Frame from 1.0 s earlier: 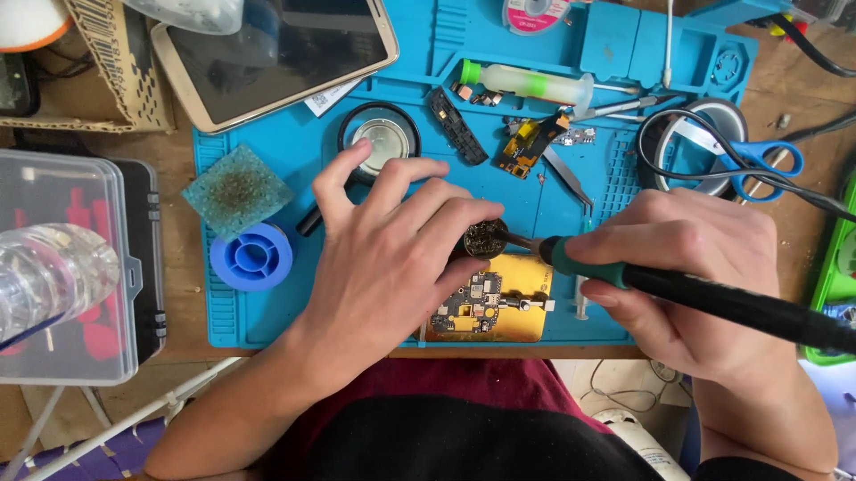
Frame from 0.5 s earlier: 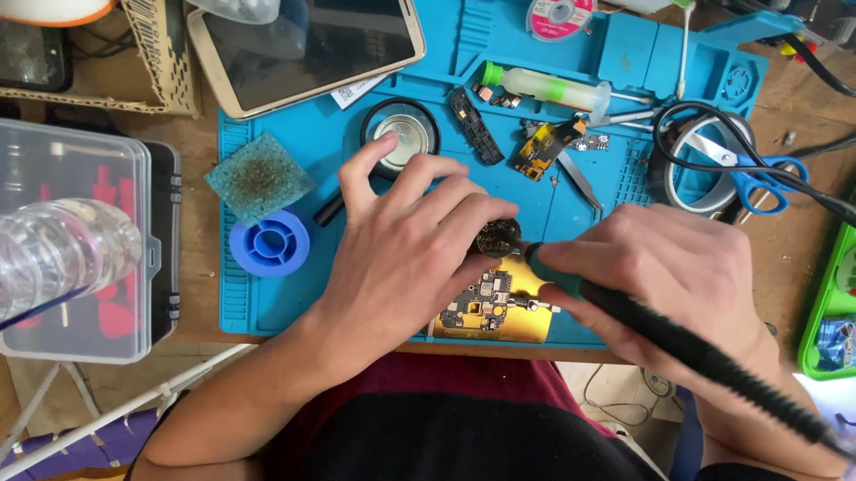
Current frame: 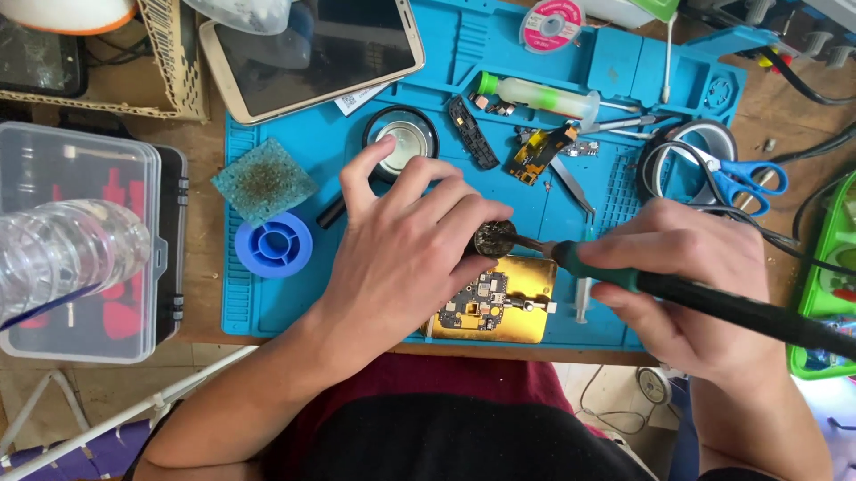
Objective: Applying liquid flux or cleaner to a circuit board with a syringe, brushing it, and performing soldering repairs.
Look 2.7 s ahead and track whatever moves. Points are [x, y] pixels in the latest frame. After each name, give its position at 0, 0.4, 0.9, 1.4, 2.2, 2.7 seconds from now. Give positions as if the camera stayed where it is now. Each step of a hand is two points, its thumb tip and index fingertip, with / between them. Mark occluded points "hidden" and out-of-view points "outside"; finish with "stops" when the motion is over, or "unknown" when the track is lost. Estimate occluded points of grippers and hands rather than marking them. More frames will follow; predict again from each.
black soldering iron with green grip: [682, 291] [678, 290] [644, 294] [648, 278] [648, 276] [643, 292]
right hand: [605, 294]/[596, 256] [606, 296]/[598, 255] [555, 294]/[556, 255] [538, 288]/[544, 250] [546, 285]/[559, 246] [551, 294]/[555, 259]

